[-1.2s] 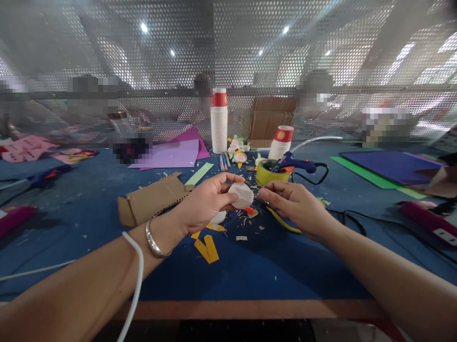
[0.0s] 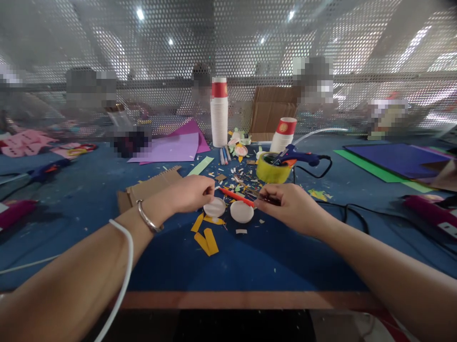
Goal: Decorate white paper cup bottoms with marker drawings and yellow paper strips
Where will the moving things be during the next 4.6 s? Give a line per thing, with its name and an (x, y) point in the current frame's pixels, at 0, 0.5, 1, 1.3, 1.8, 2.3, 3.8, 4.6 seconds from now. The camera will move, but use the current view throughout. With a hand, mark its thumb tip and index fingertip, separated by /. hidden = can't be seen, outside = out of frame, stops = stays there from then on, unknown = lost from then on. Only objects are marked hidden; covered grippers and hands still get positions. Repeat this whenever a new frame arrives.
white paper cup bottom: (241, 212) (241, 212) (241, 212) (241, 212) (247, 189) (250, 190) (236, 180) (237, 181)
white paper cup bottom: (214, 206) (234, 188) (241, 209) (241, 212) (247, 188) (250, 189) (236, 178) (237, 180)
yellow-handled scissors: (266, 199) (274, 194) (269, 197) (268, 198) (277, 199) (278, 194) (257, 192) (255, 193)
left hand: (209, 198)/(208, 202) (233, 182)/(231, 183) (238, 199)/(239, 203) (235, 200)/(234, 206) (242, 177)/(240, 184) (251, 195)/(248, 187) (241, 186)/(235, 185) (245, 188)/(230, 190)
right hand: (255, 202)/(265, 210) (254, 190)/(264, 200) (253, 197)/(264, 205) (252, 198)/(263, 206) (256, 187)/(262, 195) (258, 188)/(259, 191) (256, 186)/(262, 206) (253, 190)/(263, 212)

